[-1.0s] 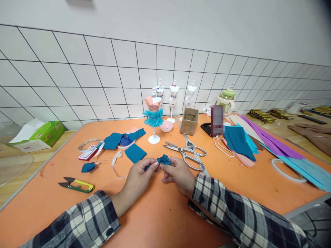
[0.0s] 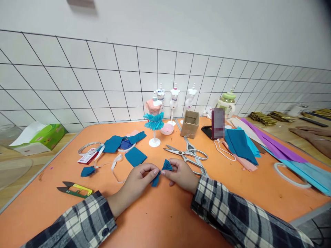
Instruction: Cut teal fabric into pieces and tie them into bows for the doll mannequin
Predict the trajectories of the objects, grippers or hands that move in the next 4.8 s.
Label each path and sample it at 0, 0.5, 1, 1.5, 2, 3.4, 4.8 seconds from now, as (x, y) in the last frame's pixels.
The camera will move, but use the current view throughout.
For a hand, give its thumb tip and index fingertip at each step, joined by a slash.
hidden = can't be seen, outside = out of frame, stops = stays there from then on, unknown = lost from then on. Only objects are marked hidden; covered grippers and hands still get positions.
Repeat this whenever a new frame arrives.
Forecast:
teal fabric bow piece: (161, 172) (159, 179) (157, 175) (157, 177) (158, 177) (153, 166) (140, 176)
large silver scissors: (186, 156) (186, 156) (186, 156) (187, 155) (194, 149) stops
yellow and green thread snips: (77, 190) (77, 190) (77, 190) (77, 190) (77, 190) (77, 190) (155, 176)
left hand: (160, 171)/(160, 176) (162, 173)/(160, 177) (160, 169)/(158, 171) (162, 171)/(158, 173) (162, 171)/(159, 174) (154, 160)/(158, 161) (142, 169)/(143, 168)
right hand: (159, 174)/(163, 171) (158, 178)/(165, 177) (173, 168)/(170, 156) (195, 167)/(191, 142) (200, 156)/(199, 140) (159, 159)/(158, 157) (156, 195)/(152, 190)

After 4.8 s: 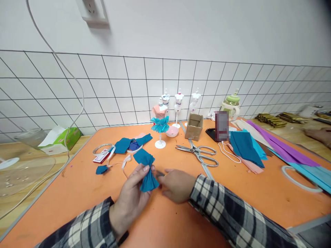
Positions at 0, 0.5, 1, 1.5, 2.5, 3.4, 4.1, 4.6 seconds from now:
teal fabric bow piece: (148, 174) (159, 173) (158, 169) (164, 174) (162, 174) (164, 169) (164, 164) (164, 159)
yellow and green thread snips: (161, 174) (181, 156) stops
left hand: (150, 167)/(151, 167) (163, 172)/(161, 171) (161, 167)/(159, 165) (169, 174)/(166, 171) (159, 162)/(158, 163) (166, 171)/(164, 171) (162, 168)/(160, 166) (162, 168)/(159, 160)
right hand: (163, 193)/(159, 188) (159, 171)/(158, 162) (164, 163)/(168, 167) (165, 164)/(167, 167) (158, 173)/(160, 164) (162, 163)/(166, 161) (164, 164)/(164, 158) (166, 162)/(167, 148)

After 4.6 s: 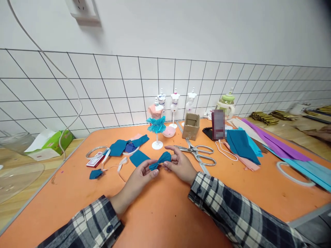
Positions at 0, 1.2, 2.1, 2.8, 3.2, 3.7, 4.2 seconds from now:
teal fabric bow piece: (161, 161) (164, 172) (163, 171) (161, 177) (160, 171) (159, 174) (170, 178)
left hand: (159, 170)/(156, 161) (158, 177)/(159, 178) (157, 170)/(157, 173) (159, 180)/(158, 179) (156, 171)/(157, 173) (158, 174)/(159, 175) (155, 176)/(163, 178)
right hand: (164, 163)/(164, 149) (167, 175)/(166, 171) (168, 166)/(162, 161) (166, 176)/(165, 176) (161, 174)/(162, 171) (162, 174)/(164, 174) (164, 176)/(165, 176)

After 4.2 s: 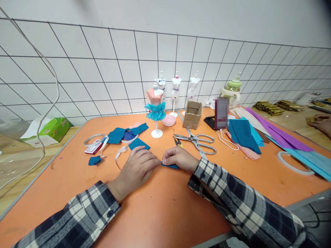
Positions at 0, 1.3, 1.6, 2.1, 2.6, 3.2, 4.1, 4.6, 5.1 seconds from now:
teal fabric bow piece: (169, 165) (162, 158) (158, 160) (161, 156) (157, 158) (159, 156) (159, 155) (158, 157) (160, 162)
left hand: (153, 164)/(162, 165) (153, 154)/(153, 155) (154, 156)/(154, 148) (158, 159)/(158, 158) (157, 160)/(155, 157) (158, 159)/(157, 156) (151, 152)/(149, 148) (157, 160)/(155, 165) (159, 162)/(154, 163)
right hand: (163, 164)/(164, 163) (164, 157)/(162, 151) (164, 154)/(162, 155) (166, 152)/(163, 151) (159, 160)/(155, 155) (165, 152)/(158, 147) (163, 152)/(159, 142) (159, 156)/(157, 144) (159, 157)/(157, 145)

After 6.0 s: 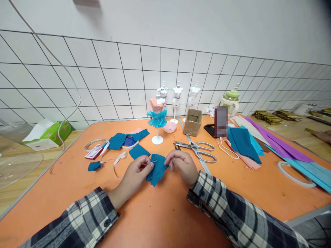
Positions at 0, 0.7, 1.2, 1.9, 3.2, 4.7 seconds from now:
teal fabric bow piece: (157, 169) (147, 186) (151, 189) (154, 182) (155, 183) (155, 184)
left hand: (154, 162)/(148, 169) (156, 169)/(153, 172) (159, 173)/(158, 177) (158, 168)/(157, 169) (160, 169)/(158, 171) (159, 169)/(159, 171)
right hand: (171, 160)/(164, 164) (158, 169)/(156, 170) (163, 164)/(162, 166) (192, 145)/(190, 146) (199, 147)/(195, 147) (198, 151)/(202, 155)

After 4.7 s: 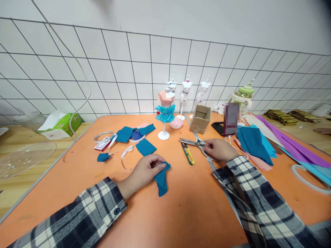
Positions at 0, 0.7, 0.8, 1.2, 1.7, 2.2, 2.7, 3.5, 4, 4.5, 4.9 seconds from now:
right hand: (206, 148)/(210, 152) (209, 139)/(212, 141) (208, 140)/(210, 143) (204, 146)/(203, 148) (206, 148)/(204, 146) (205, 149)/(204, 151) (204, 151)/(209, 152) (204, 152)/(205, 152) (202, 149)/(204, 151) (206, 142)/(203, 145) (202, 144)/(201, 143)

